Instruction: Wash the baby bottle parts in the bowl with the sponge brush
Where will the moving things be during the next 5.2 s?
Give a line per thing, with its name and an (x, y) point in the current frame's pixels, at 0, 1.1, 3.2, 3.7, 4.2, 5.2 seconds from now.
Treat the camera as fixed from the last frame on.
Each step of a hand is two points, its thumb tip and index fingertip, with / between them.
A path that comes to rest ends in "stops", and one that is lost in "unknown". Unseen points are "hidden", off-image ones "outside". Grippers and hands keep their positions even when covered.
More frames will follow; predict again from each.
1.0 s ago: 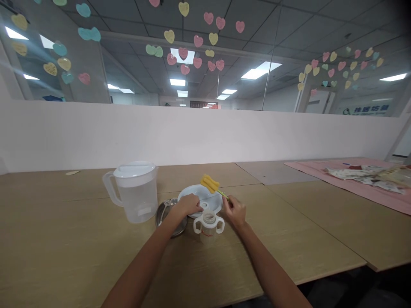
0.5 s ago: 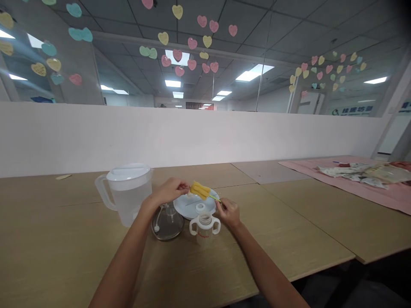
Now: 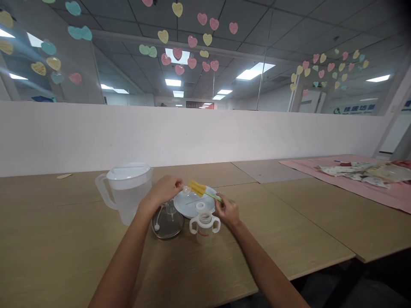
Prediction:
yellow sponge brush with green handle: (203, 191) (208, 185) (205, 194) (205, 193) (206, 192) (220, 180)
baby bottle with white handles: (205, 225) (205, 225) (205, 225) (205, 225) (205, 225) (214, 206)
white bottle collar ring: (201, 206) (197, 208) (170, 215) (174, 222) (169, 225) (169, 225)
clear silicone nipple: (186, 189) hidden (170, 222) stops
left hand: (181, 188)/(181, 192) (200, 212)/(198, 212) (169, 217)/(170, 212) (178, 221)/(174, 220) unknown
right hand: (217, 201)/(216, 197) (226, 194)/(223, 190) (222, 202)/(220, 201) (222, 201)/(220, 201) (222, 201)/(221, 200) (230, 196)/(229, 191)

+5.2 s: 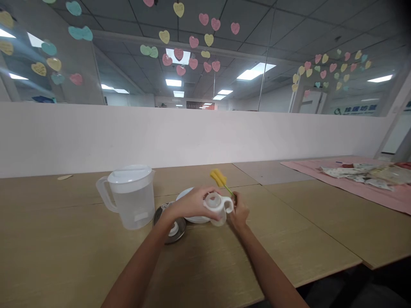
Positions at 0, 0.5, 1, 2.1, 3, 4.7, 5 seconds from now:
yellow sponge brush with green handle: (222, 182) (211, 189) (205, 193) hidden hidden (227, 216) (227, 216)
baby bottle with white handles: (217, 210) (189, 186) (189, 186) (222, 227) (214, 230) stops
clear straw with white weight: (161, 222) (161, 222) (161, 222) (161, 222) hidden (190, 211) (191, 211)
thin wire straw brush: (197, 206) (197, 206) (197, 206) (197, 206) (197, 206) (213, 201) (212, 204)
left hand: (221, 220)/(221, 197) (197, 191)/(198, 178) (193, 192)/(204, 186) (232, 231)/(231, 205) (176, 204)/(176, 207) (191, 210)/(192, 210) (191, 211)/(192, 210)
right hand: (233, 199)/(232, 194) (227, 202)/(223, 197) (217, 204)/(214, 197) unknown

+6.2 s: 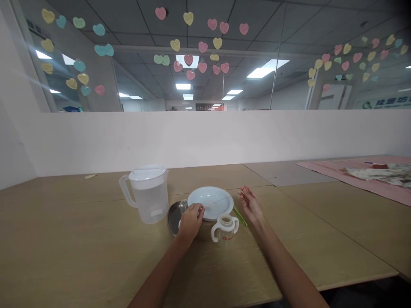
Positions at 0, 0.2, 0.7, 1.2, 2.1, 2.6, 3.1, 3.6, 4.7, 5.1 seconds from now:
clear straw with white weight: (204, 208) (204, 209) (205, 207) (205, 206) (207, 207) (209, 205) (215, 198) (220, 197) (210, 200) (209, 200)
left hand: (203, 209)/(204, 211) (203, 209)/(205, 211) (204, 208)/(206, 206) (203, 207)/(205, 206) (206, 209)/(208, 208) (207, 207)/(209, 205) (213, 199)/(215, 198) (219, 198)/(223, 197) (207, 200)/(212, 200) (205, 199)/(210, 199)
right hand: (243, 190)/(246, 188) (243, 190)/(246, 189) (242, 190)/(244, 189) (237, 191)/(239, 187) (234, 192)/(235, 191) (233, 193)/(234, 193) (234, 192)/(234, 191) (228, 197)/(228, 196) (242, 192)/(243, 193) (240, 192)/(240, 192)

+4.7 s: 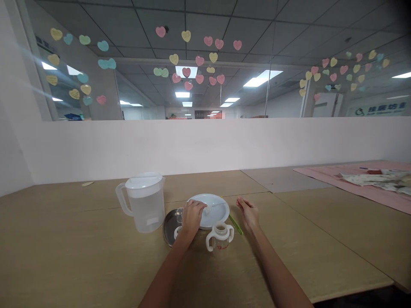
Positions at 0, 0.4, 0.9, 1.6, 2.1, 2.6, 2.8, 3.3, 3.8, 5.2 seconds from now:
white bottle collar ring: (178, 233) (178, 233) (178, 233) (178, 233) (178, 233) (178, 233) (178, 233) hidden hidden (211, 214)
clear silicone nipple: (180, 230) (180, 230) (180, 230) (180, 230) (180, 230) (180, 230) (180, 230) hidden hidden (207, 213)
clear straw with white weight: (206, 208) (205, 207) (204, 209) (205, 205) (219, 221) (221, 231) (220, 231) (213, 237) stops
thin wire straw brush: (222, 204) (220, 206) (217, 210) (219, 210) (217, 209) (215, 211) (215, 210) (212, 212) (211, 212) hidden
left hand: (204, 208)/(208, 207) (202, 207)/(207, 206) (204, 208)/(204, 205) (210, 202)/(207, 201) (224, 225)/(226, 223) (220, 230)/(222, 218) (225, 238)/(221, 215) (190, 218)/(196, 212) (183, 226)/(186, 223) (205, 214)/(208, 214)
right hand: (238, 199)/(239, 200) (236, 199)/(237, 200) (230, 203)/(231, 203) (228, 204)/(228, 203) (227, 205)/(228, 204) (227, 205)/(227, 203) (226, 206)/(226, 204) (227, 207)/(226, 207) (228, 207)/(226, 209) (211, 221)/(211, 206)

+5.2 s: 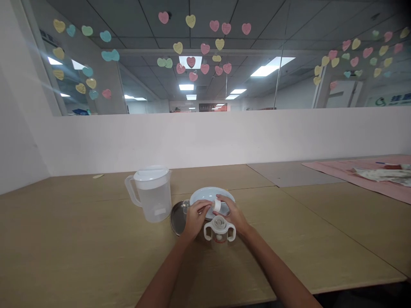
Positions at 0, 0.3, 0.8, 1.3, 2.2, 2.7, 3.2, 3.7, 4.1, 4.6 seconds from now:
white bottle collar ring: (217, 205) (217, 206) (220, 206) (236, 196) (229, 215) (216, 216) stops
clear silicone nipple: (213, 204) (212, 205) (216, 205) (232, 191) (228, 209) (215, 210) stops
left hand: (210, 206)/(213, 206) (208, 204)/(213, 205) (209, 206)/(215, 207) (210, 212)/(215, 204) (221, 222)/(219, 208) (217, 223)/(212, 205) (221, 224)/(214, 207) (223, 227)/(214, 211) (221, 226)/(213, 213) (221, 230)/(213, 210)
right hand: (216, 212)/(216, 198) (218, 211)/(217, 201) (222, 213)/(220, 206) (234, 201)/(239, 193) (230, 221)/(228, 206) (218, 221)/(214, 210) (222, 220)/(215, 211) (223, 222)/(222, 219) (223, 219)/(222, 217) (215, 220)/(216, 215)

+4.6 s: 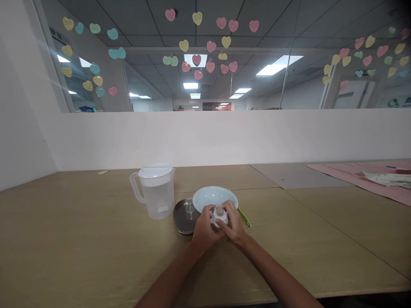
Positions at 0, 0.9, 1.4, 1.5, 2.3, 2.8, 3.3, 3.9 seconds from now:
clear bottle cap: (189, 206) (189, 206) (189, 206) (189, 206) (185, 204) (183, 193) (220, 211) (220, 211)
left hand: (223, 228)/(216, 209) (223, 229)/(218, 209) (204, 215)/(202, 202) (193, 206)/(193, 197) (188, 210)/(188, 202) (185, 197)/(175, 189) (219, 220)/(218, 204) (218, 220)/(217, 204)
right hand: (218, 219)/(219, 213) (216, 220)/(219, 214) (216, 221)/(218, 212) (216, 221)/(217, 212) (217, 221)/(217, 211) (217, 221)/(217, 211) (225, 218)/(228, 197) (220, 220)/(222, 202)

